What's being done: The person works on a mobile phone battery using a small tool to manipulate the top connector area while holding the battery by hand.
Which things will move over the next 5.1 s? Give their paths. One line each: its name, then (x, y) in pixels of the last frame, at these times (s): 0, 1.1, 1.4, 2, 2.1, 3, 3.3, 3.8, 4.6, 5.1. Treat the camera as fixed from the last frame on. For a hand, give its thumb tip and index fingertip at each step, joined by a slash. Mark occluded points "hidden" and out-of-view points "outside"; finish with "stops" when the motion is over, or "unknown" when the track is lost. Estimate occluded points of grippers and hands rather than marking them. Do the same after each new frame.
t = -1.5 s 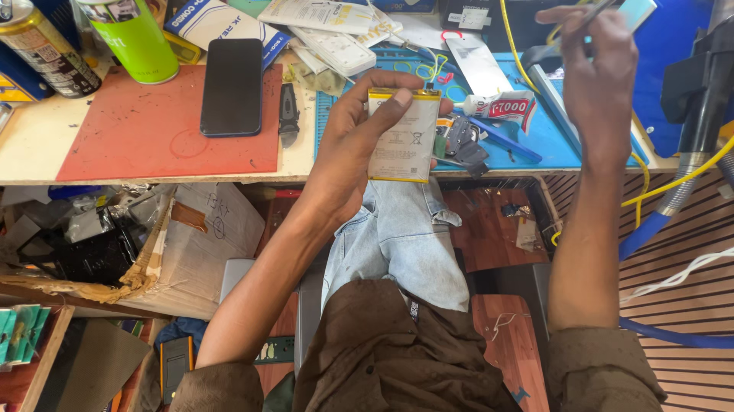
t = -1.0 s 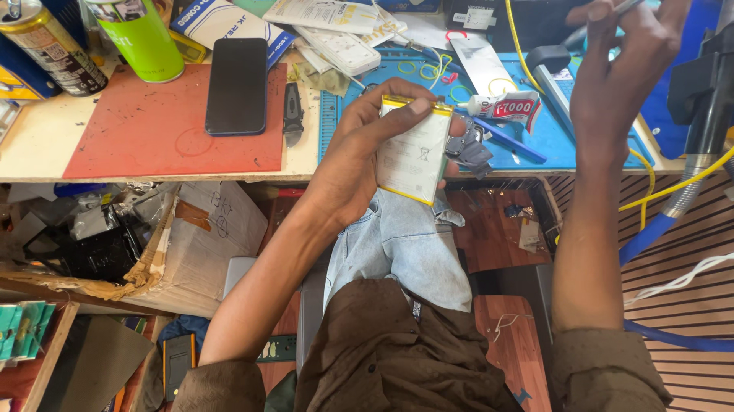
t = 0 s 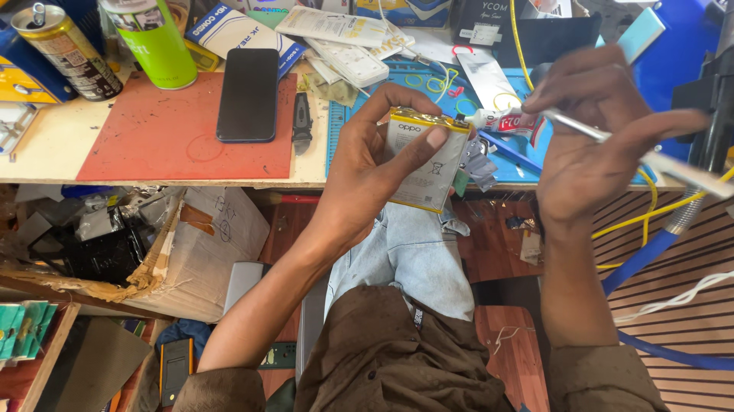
silver Oppo phone battery with yellow edges: (423, 160) (415, 153) (413, 152) (412, 153) (412, 154) (411, 161) (409, 156) (404, 159) (405, 173) (412, 174)
silver precision craft knife: (637, 153) (585, 156) (579, 155) (578, 159) (574, 162) (569, 183) (552, 197) (519, 222) (507, 233) (542, 230)
left hand: (446, 136)/(435, 114) (429, 127)/(420, 104) (430, 127)/(417, 104) (435, 131)/(417, 116) (433, 131)/(416, 110) (433, 139)/(422, 106) (434, 138)/(419, 102) (435, 138)/(414, 111) (441, 151)/(420, 123) (446, 160)/(424, 129)
right hand: (597, 122)/(567, 101) (486, 127)/(506, 118) (483, 125)/(501, 118) (483, 129)/(505, 123) (480, 129)/(504, 123) (473, 133)/(498, 129) (462, 141)/(480, 139) (459, 149)/(463, 161) (447, 165)/(454, 171) (485, 166)/(494, 171)

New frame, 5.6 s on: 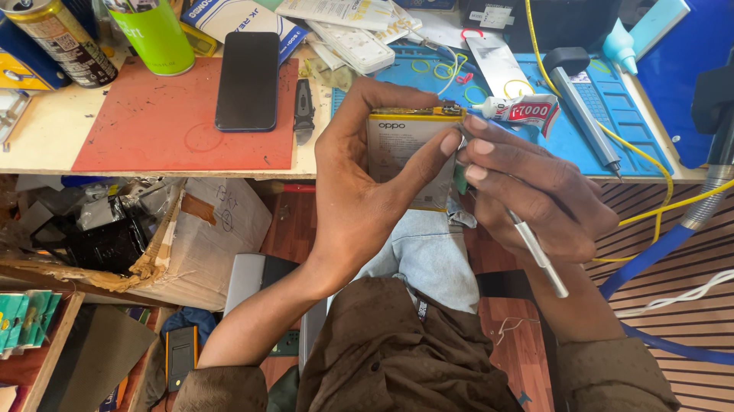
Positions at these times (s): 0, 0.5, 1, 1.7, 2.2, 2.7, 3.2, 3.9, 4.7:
silver Oppo phone battery with yellow edges: (412, 160) (413, 170) (422, 177) (424, 177) (425, 182) (423, 183) (423, 186) stops
silver precision craft knife: (524, 230) (521, 236) (551, 227) (568, 239) (537, 255) (518, 265) (522, 261) (536, 261) (527, 262)
left hand: (453, 142)/(427, 120) (455, 144)/(433, 127) (469, 155)/(442, 139) (467, 158)/(442, 136) (465, 164)/(436, 142) (464, 163)/(431, 145) (462, 167)/(435, 139) (468, 173)/(439, 148) (472, 169)/(436, 148)
right hand: (469, 155)/(476, 163) (469, 157)/(474, 169) (488, 169)/(497, 177) (490, 166)/(515, 179) (478, 181)/(496, 193) (471, 186)/(470, 197) (469, 183)/(474, 196) (474, 190)/(488, 200) (477, 191)/(480, 202)

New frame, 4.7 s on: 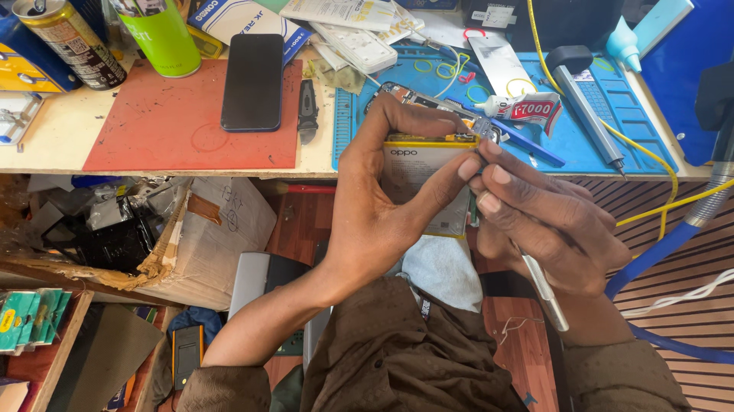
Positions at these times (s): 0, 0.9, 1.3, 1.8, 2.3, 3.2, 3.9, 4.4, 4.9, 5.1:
silver Oppo phone battery with yellow edges: (428, 185) (433, 189) (435, 185) (438, 184) (441, 184) (437, 180) (421, 167) (429, 167) (430, 175) (433, 182)
silver precision craft knife: (529, 260) (552, 264) (555, 269) (563, 264) (571, 258) (603, 217) (495, 224) (564, 227) (635, 209) (597, 227)
left hand: (473, 167)/(438, 145) (477, 172)/(440, 142) (474, 175)/(473, 149) (480, 167)/(478, 154) (486, 167)/(482, 150) (483, 174)/(455, 104) (428, 166)/(413, 103) (447, 164)/(424, 87) (452, 175)/(445, 140) (452, 177)/(444, 138)
right hand: (479, 188)/(481, 199) (486, 199)/(498, 201) (484, 198)/(496, 200) (496, 182)/(507, 197) (504, 176)/(514, 192) (520, 131)/(533, 135) (460, 144)/(469, 132) (473, 153)/(491, 143) (519, 134)/(519, 135) (487, 160)/(493, 157)

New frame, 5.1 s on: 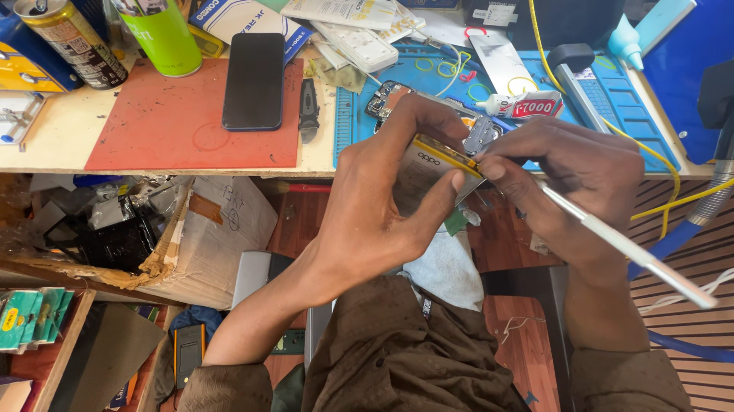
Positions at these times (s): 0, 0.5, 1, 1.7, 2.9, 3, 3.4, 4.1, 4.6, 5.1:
silver Oppo phone battery with yellow edges: (435, 181) (432, 190) (430, 192) (429, 194) (436, 188) (438, 194) (447, 207) (500, 263) (461, 207) (458, 203)
silver precision craft knife: (599, 225) (625, 191) (638, 259) (597, 296) (570, 275) (574, 283) (626, 345) (702, 259) (626, 52) (601, 54)
red and white T-7000 glue tube: (526, 106) (526, 106) (526, 106) (526, 106) (526, 106) (526, 106) (526, 106) (526, 106) (550, 97) (538, 77)
left hand: (453, 176)/(445, 137) (459, 177)/(451, 157) (455, 172)/(446, 167) (458, 162)/(450, 158) (452, 168)/(463, 141) (454, 169)/(465, 142) (471, 188)/(478, 159) (510, 264)/(521, 221) (480, 172)/(471, 154) (480, 168)/(478, 155)
right hand: (488, 159)/(495, 156) (500, 157)/(486, 164) (554, 160)/(558, 146) (496, 197)/(516, 202) (487, 185)/(493, 186) (485, 179)/(493, 182) (502, 201)/(523, 209) (590, 128)/(610, 130) (527, 104)/(564, 84) (548, 81)/(576, 71)

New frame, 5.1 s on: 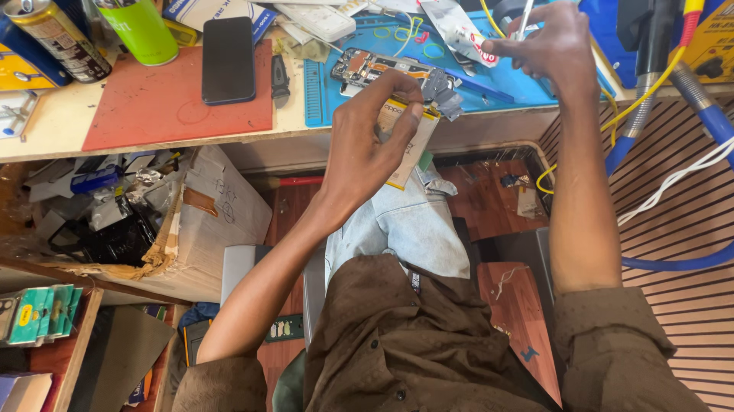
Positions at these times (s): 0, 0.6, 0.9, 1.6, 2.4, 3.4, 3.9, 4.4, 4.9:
silver Oppo phone battery with yellow edges: (403, 141) (393, 124) (380, 112) (386, 115) (356, 122) (398, 116) (393, 125) (393, 135) (394, 134)
silver precision craft knife: (525, 17) (524, 35) (522, 55) stops
left hand: (416, 107)/(413, 96) (396, 92)/(384, 67) (379, 82)/(364, 59) (390, 91)/(397, 98) (346, 63)/(398, 82) (425, 121)/(414, 97) (406, 123)/(402, 104) (409, 133)/(402, 114) (408, 131)/(400, 112)
right hand: (488, 48)/(512, 39) (449, 71)/(457, 58) (416, 67)/(418, 67) (408, 74)/(403, 80) (454, 51)/(468, 36) (426, 100)/(447, 85) (407, 124)/(421, 103) (408, 132)/(426, 118) (407, 129)/(425, 110)

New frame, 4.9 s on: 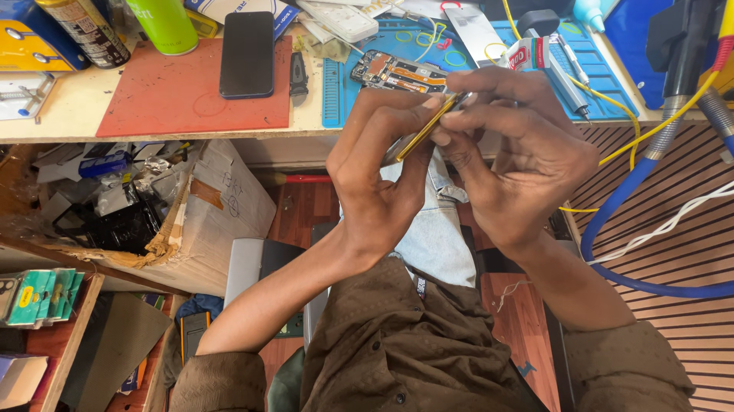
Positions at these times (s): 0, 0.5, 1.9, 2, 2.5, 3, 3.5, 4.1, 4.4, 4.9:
silver Oppo phone battery with yellow edges: (422, 130) (430, 127) (402, 112) (402, 112) (418, 139) (417, 123) (426, 142) (417, 142) (414, 147) (416, 162)
small strip of yellow tape: hidden hidden (495, 97) (495, 98) hidden hidden hidden (439, 258) stops
left hand: (435, 129)/(432, 108) (437, 126)/(432, 109) (422, 109)/(436, 86) (424, 109)/(440, 90) (445, 134)/(456, 124) (442, 121)/(433, 93) (457, 138)/(435, 123) (446, 143)/(425, 118) (431, 120)/(422, 129) (434, 133)/(421, 138)
right hand: (436, 127)/(456, 108) (456, 123)/(469, 106) (519, 94)/(499, 106) (519, 91)/(499, 107) (599, 48)/(620, 38) (533, 72)/(545, 62) (472, 124)/(480, 107) (467, 125)/(477, 117) (451, 129)/(461, 123) (456, 153)/(443, 143)

